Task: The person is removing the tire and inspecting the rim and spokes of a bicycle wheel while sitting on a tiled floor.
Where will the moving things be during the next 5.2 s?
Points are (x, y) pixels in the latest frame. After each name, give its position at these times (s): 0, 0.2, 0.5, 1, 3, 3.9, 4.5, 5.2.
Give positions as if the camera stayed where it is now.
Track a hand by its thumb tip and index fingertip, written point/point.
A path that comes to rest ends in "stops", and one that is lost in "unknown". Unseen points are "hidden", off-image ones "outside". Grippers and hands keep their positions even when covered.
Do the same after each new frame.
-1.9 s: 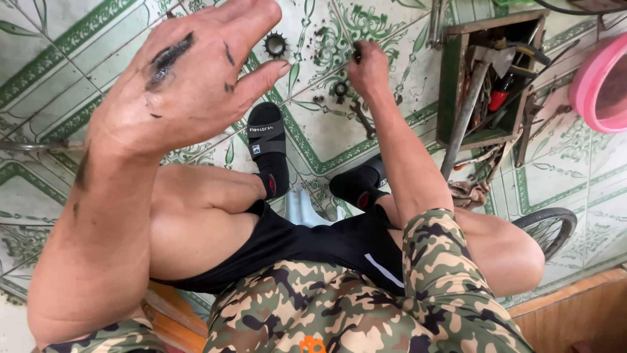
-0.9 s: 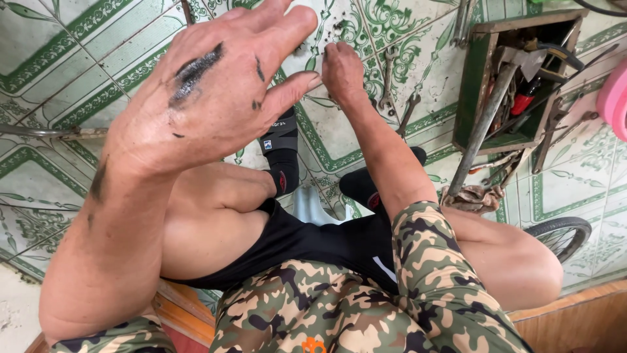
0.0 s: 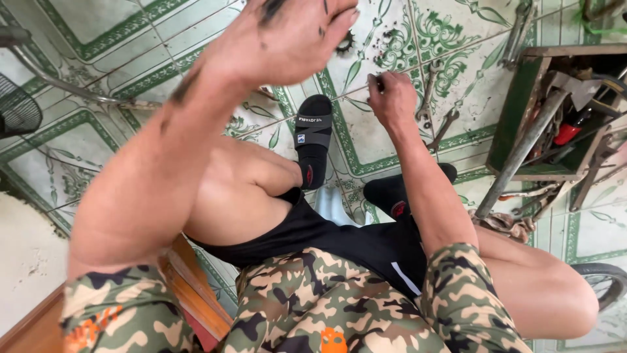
small dark metal hub part: (379, 83) (388, 95) (381, 107) (359, 106) (381, 84) (371, 77) (386, 59) hidden
left hand: (347, 24)/(343, 16) (272, 19)/(265, 21) (234, 48)/(220, 34) (238, 61)/(204, 36) unknown
right hand: (371, 81)/(378, 85) (379, 91)/(384, 91) (372, 104)/(377, 100) (352, 100)/(355, 96) (376, 83)/(382, 77) (365, 77)/(371, 68) (380, 58)/(386, 49) (361, 44)/(357, 28)

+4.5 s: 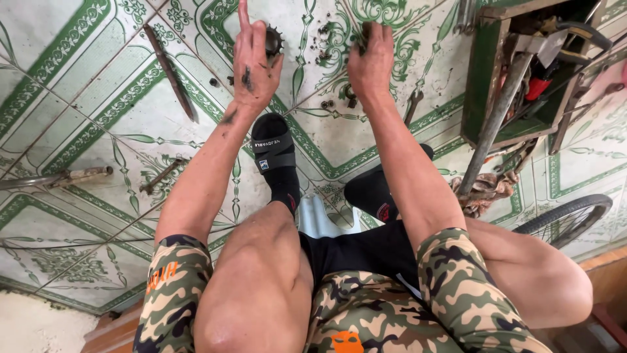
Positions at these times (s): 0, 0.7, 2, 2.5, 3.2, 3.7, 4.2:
black toothed sprocket: (271, 41) (271, 41) (267, 29) hidden hidden (391, 17) (391, 17)
left hand: (278, 54)/(263, 19) (279, 54)/(265, 20) (210, 71)/(171, 46) (237, 77)/(216, 59) (231, 74)/(222, 56) (237, 82)/(228, 64) (243, 60)/(224, 31)
right hand: (354, 43)/(360, 31) (329, 30)/(321, 9) (269, 49)/outside unknown

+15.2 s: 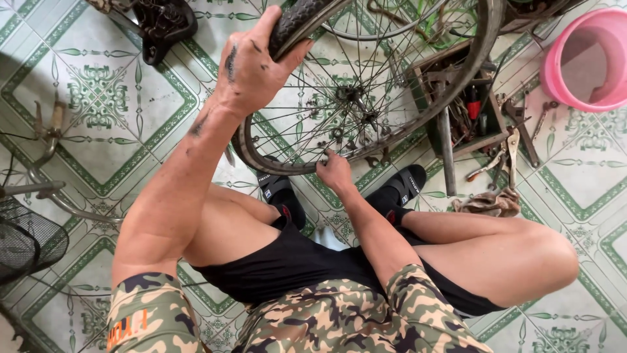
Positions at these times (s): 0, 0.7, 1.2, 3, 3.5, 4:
left hand: (310, 45)/(287, 17) (306, 50)/(296, 28) (306, 52)/(301, 35) unknown
right hand: (319, 161)/(324, 156) (321, 163)/(326, 156) (321, 163)/(328, 157) (332, 164)/(333, 159) (329, 166)/(330, 163) (327, 159)/(332, 155)

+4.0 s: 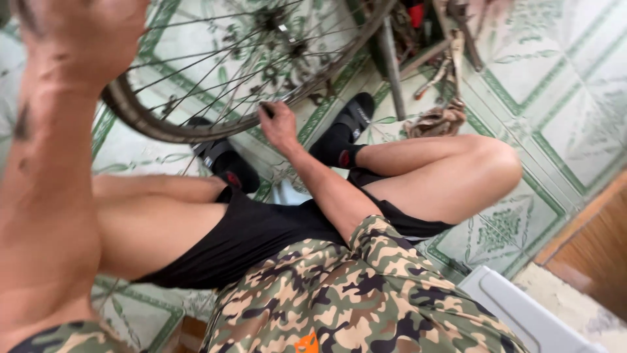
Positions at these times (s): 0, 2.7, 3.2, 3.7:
bicycle wheel with tire: (269, 24) (263, 37) (261, 28) (254, 15)
right hand: (259, 109)/(263, 103) (249, 115)/(258, 112) stops

